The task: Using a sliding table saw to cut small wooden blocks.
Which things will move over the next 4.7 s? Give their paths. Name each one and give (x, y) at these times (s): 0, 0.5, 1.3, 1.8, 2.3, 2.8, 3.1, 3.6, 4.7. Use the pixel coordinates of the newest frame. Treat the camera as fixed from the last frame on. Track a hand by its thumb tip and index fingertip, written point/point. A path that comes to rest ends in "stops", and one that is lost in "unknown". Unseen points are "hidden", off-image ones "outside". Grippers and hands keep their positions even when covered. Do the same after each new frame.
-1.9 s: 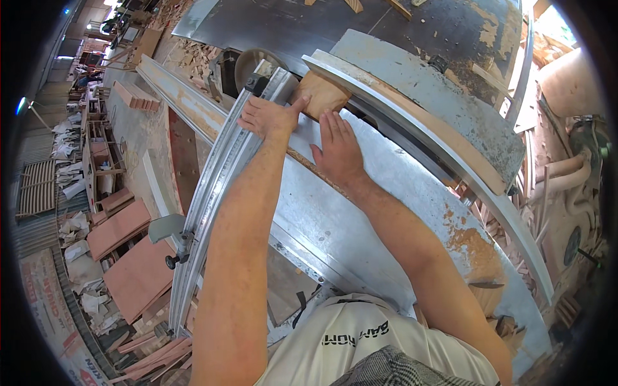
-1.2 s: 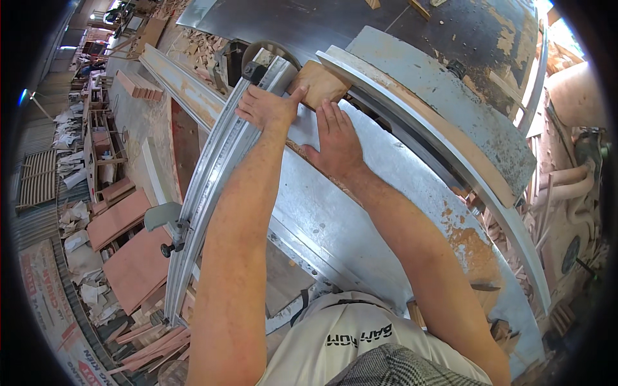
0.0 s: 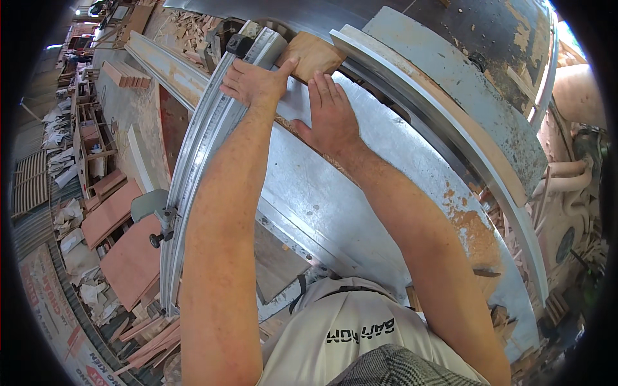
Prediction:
sliding saw table with crosscut fence: (309, 180) (305, 171) (297, 160) (295, 154) (293, 148) (296, 148) (297, 160) (304, 177) (323, 197)
curved wooden block: (311, 56) (309, 51) (302, 45) (303, 41) (298, 38) (297, 38) (295, 47) (297, 57) (296, 88)
left hand: (296, 62)/(236, 65) (291, 57)/(235, 60) (285, 50)/(229, 53) (285, 47)/(228, 50) (283, 44)/(227, 47) (284, 44)/(232, 46) (282, 51)/(228, 43) (280, 67)/(239, 51) (294, 108)/(284, 95)
right hand: (299, 122)/(315, 80) (295, 113)/(310, 73) (288, 103)/(304, 64) (287, 100)/(303, 61) (284, 94)/(300, 56) (285, 98)/(299, 59) (286, 120)/(290, 82) (307, 88)/(321, 69) (538, 152)/(542, 154)

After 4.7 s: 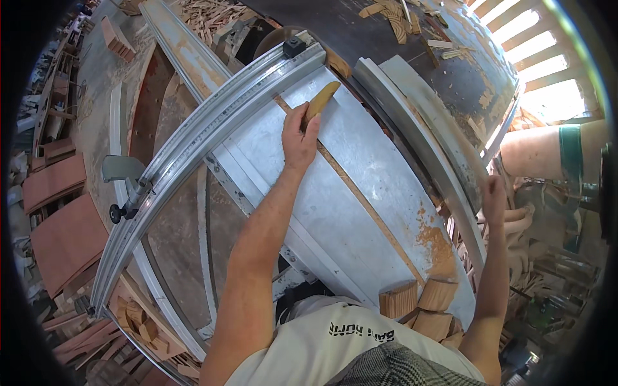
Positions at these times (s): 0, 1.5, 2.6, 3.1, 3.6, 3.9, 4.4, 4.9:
sliding saw table with crosscut fence: (333, 198) (333, 198) (333, 198) (353, 223) (348, 218) (347, 217) (349, 266) (349, 266)
curved wooden block: (320, 102) (214, 284) hidden hidden hidden hidden hidden hidden
curved wooden block: hidden hidden (430, 325) (430, 317) (426, 317) (426, 316) (430, 320) (389, 234)
left hand: (315, 117)/(306, 105) (208, 296)/(205, 283) (236, 287)/(238, 274) (240, 283)/(236, 277) (245, 286)/(232, 279) (243, 287)/(235, 283) (336, 283)/(338, 260) (370, 248)/(369, 210)
right hand: (481, 179)/(484, 181) (457, 175)/(461, 164) (364, 336)/(374, 331) (426, 320)/(445, 320) (413, 320)/(441, 316) (413, 323)/(448, 301) (422, 325)/(445, 306) (403, 246)/(425, 216)

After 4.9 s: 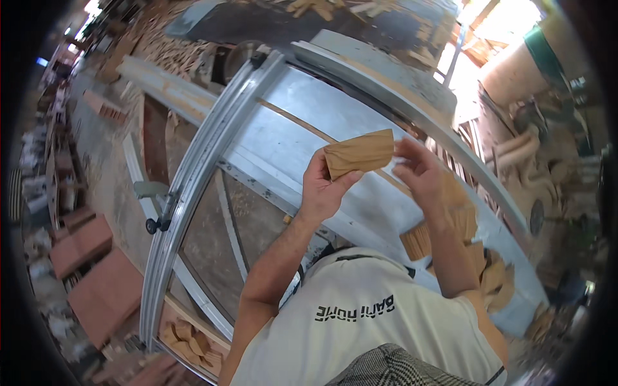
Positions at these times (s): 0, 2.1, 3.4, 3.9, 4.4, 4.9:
sliding saw table with crosscut fence: (343, 188) (343, 188) (310, 125) stops
curved wooden block: (359, 153) (293, 74) stops
left hand: (355, 175)/(342, 146) (284, 86)/(261, 83) (277, 83)/(237, 83) (282, 94)/(237, 79) (284, 93)/(236, 79) (283, 86)/(238, 82)
right hand: (389, 172)/(397, 141) (295, 119)/(298, 96) (287, 117)/(293, 91) stops

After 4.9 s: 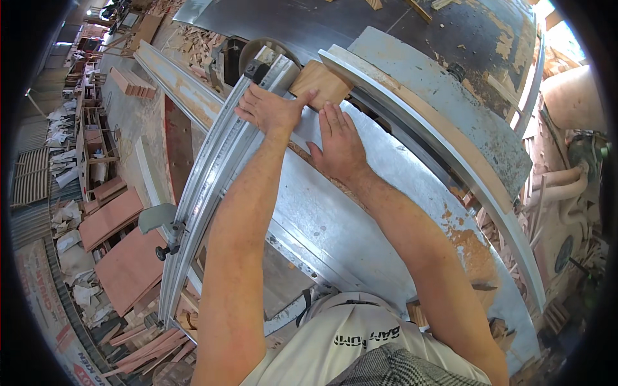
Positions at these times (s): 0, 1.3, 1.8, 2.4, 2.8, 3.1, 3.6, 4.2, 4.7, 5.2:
sliding saw table with crosscut fence: (322, 203) (309, 190) (307, 182) (305, 177) (306, 174) (305, 174) (303, 173) (311, 177) (314, 182) (322, 281)
curved wooden block: (322, 85) (310, 79) (311, 73) (310, 72) (311, 71) (310, 71) (307, 68) (313, 69) (309, 74) (302, 116)
left hand: (312, 95)/(251, 87) (301, 85)/(244, 81) (300, 81)/(243, 75) (299, 77)/(242, 72) (300, 76)/(242, 70) (299, 75)/(242, 71) (299, 74)/(244, 69) (304, 76)/(250, 67) (304, 82)/(249, 66) (280, 137)/(297, 124)
right hand: (313, 145)/(324, 112) (303, 134)/(314, 101) (301, 128)/(312, 96) (300, 124)/(311, 92) (300, 122)/(311, 90) (299, 121)/(311, 90) (299, 118)/(310, 89) (302, 128)/(313, 95) (316, 104)/(334, 82) (287, 147)/(292, 129)

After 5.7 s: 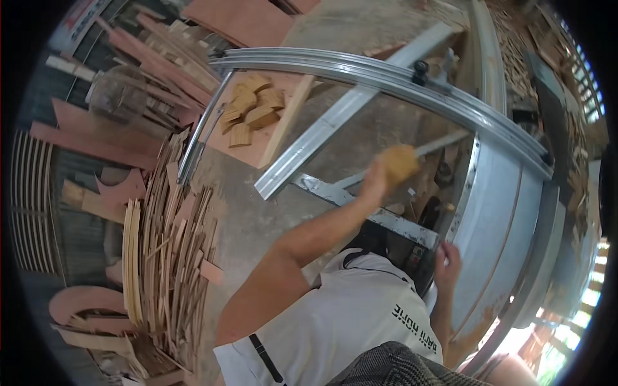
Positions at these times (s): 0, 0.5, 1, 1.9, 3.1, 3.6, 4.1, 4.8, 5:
sliding saw table with crosscut fence: (492, 227) (492, 227) (492, 227) (492, 227) (492, 227) (492, 227) (492, 227) (492, 214) (492, 214)
curved wooden block: (397, 164) (313, 121) (251, 96) hidden hidden hidden hidden hidden hidden
striped-grain wooden block: (437, 330) (437, 330) (437, 330) (464, 292) (524, 190) stops
left hand: (376, 159)/(386, 159) (259, 110)/(258, 113) (276, 86)/(271, 90) (427, 271)/(450, 249) (515, 199)/(520, 181) (518, 196)/(523, 179) (519, 192)/(523, 177) (525, 178)/(522, 145) (526, 180)/(522, 144)
right hand: (440, 250)/(443, 244) (421, 278)/(427, 270) (405, 331)/(416, 334) (466, 301)/(474, 295) (511, 212)/(517, 213) (512, 202)/(524, 201) (509, 198)/(521, 197) stops

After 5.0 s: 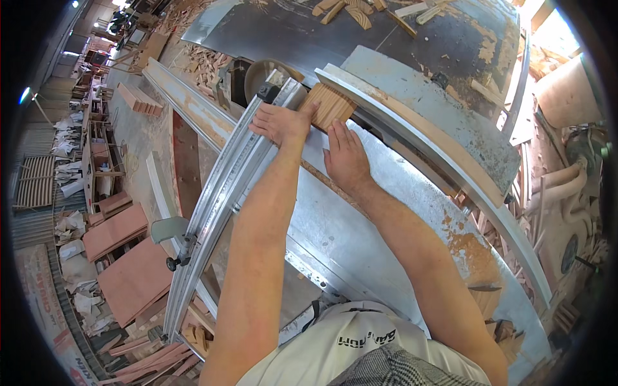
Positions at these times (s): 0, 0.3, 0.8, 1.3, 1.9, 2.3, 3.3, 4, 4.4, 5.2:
sliding saw table with crosscut fence: (330, 214) (330, 214) (325, 210) (317, 202) (308, 194) (302, 190) (293, 178) (290, 173) (295, 174) (330, 206)
striped-grain wooden block: (328, 106) (329, 107) (323, 102) (315, 96) (308, 91) (306, 89) (301, 83) (294, 78) (296, 78) (314, 114)
left hand: (316, 105)/(265, 108) (314, 104)/(261, 108) (308, 99)/(253, 103) (302, 94)/(250, 100) (294, 89)/(242, 94) (292, 85)/(239, 92) (287, 79)/(236, 87) (283, 75)/(233, 83) (285, 77)/(237, 82) (315, 126)/(305, 119)
right hand: (329, 151)/(334, 128) (328, 149)/(331, 128) (319, 147)/(325, 122) (311, 142)/(318, 116) (304, 135)/(311, 109) (300, 129)/(307, 105) (296, 123)/(302, 98) (290, 118)/(297, 93) (293, 123)/(299, 96) (324, 129)/(346, 108)

